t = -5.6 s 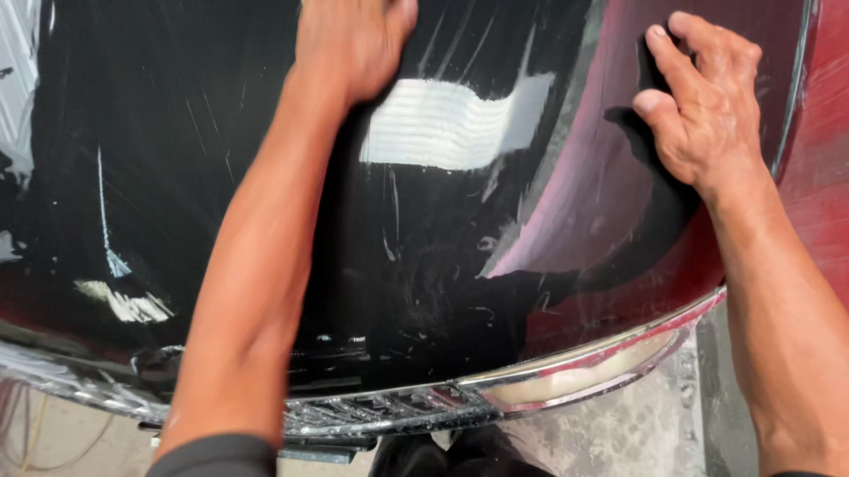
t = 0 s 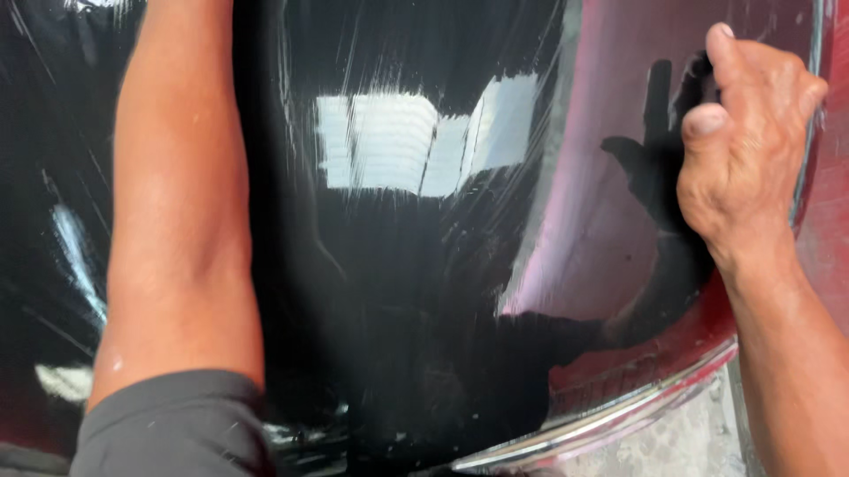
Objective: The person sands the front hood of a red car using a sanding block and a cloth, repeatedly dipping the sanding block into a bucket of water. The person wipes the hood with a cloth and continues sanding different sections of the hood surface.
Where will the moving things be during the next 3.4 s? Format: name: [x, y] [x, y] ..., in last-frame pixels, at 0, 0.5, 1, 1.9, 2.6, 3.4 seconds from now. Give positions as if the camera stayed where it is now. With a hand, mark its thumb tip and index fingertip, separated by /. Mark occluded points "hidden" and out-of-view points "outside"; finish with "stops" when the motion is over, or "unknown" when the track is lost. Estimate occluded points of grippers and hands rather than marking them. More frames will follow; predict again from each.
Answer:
yellow and gray sandpaper sheet: hidden [228, 162] [294, 121] outside outside outside
right hand: [708, 117]/[721, 53] [675, 118]/[710, 38] [636, 111]/[696, 22] outside/[432, 419] outside outside

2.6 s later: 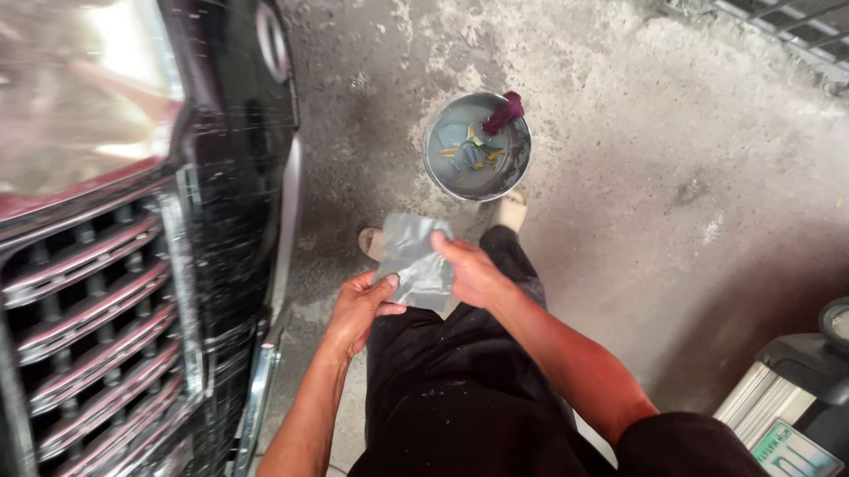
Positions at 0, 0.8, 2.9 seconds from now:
yellow and gray sandpaper sheet: [417, 262] [616, 219] [612, 208]
maroon cloth: [503, 114] [503, 114] [455, 165]
left hand: [392, 281]/[401, 281] [491, 188]/[484, 184] [453, 193]/[453, 198]
right hand: [437, 234]/[414, 244] [627, 214]/[612, 213] [622, 193]/[614, 203]

